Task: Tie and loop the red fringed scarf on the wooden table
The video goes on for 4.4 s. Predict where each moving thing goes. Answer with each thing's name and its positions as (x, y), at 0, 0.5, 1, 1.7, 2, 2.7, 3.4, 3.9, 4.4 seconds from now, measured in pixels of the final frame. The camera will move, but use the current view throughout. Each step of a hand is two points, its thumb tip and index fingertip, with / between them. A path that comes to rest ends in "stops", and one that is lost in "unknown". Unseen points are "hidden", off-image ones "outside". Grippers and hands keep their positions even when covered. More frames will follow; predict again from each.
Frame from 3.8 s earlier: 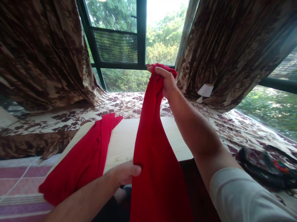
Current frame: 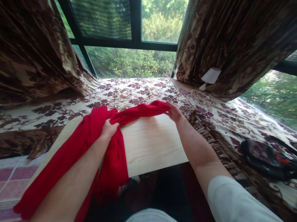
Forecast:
red fringed scarf: (125, 117) (125, 117) (125, 120) (126, 117) (129, 117) (130, 114) (125, 116) (132, 119) (136, 123)
right hand: (167, 99)/(165, 104) (153, 117)/(158, 110) unknown

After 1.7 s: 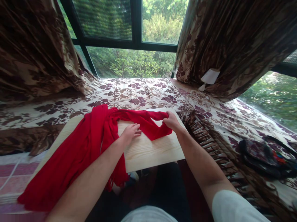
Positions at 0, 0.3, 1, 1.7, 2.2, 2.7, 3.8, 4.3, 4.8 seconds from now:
red fringed scarf: (125, 115) (129, 115) (129, 112) (124, 114) (131, 117) (135, 121) (134, 125) (138, 130) (137, 132)
left hand: (138, 125)/(139, 124) (141, 120)/(141, 119) (123, 143)/(135, 138) (114, 153)/(121, 153) (129, 124)/(129, 126) (138, 137)/(139, 132) (134, 143)/(128, 129) (131, 137)/(126, 125) (123, 134)/(128, 127)
right hand: (165, 122)/(163, 118) (164, 133)/(163, 129) (158, 131)/(161, 127) (153, 148)/(143, 139) (143, 139)/(140, 127) (136, 140)/(129, 130) (139, 134)/(141, 132) (149, 141)/(149, 141) (154, 155)/(147, 151)

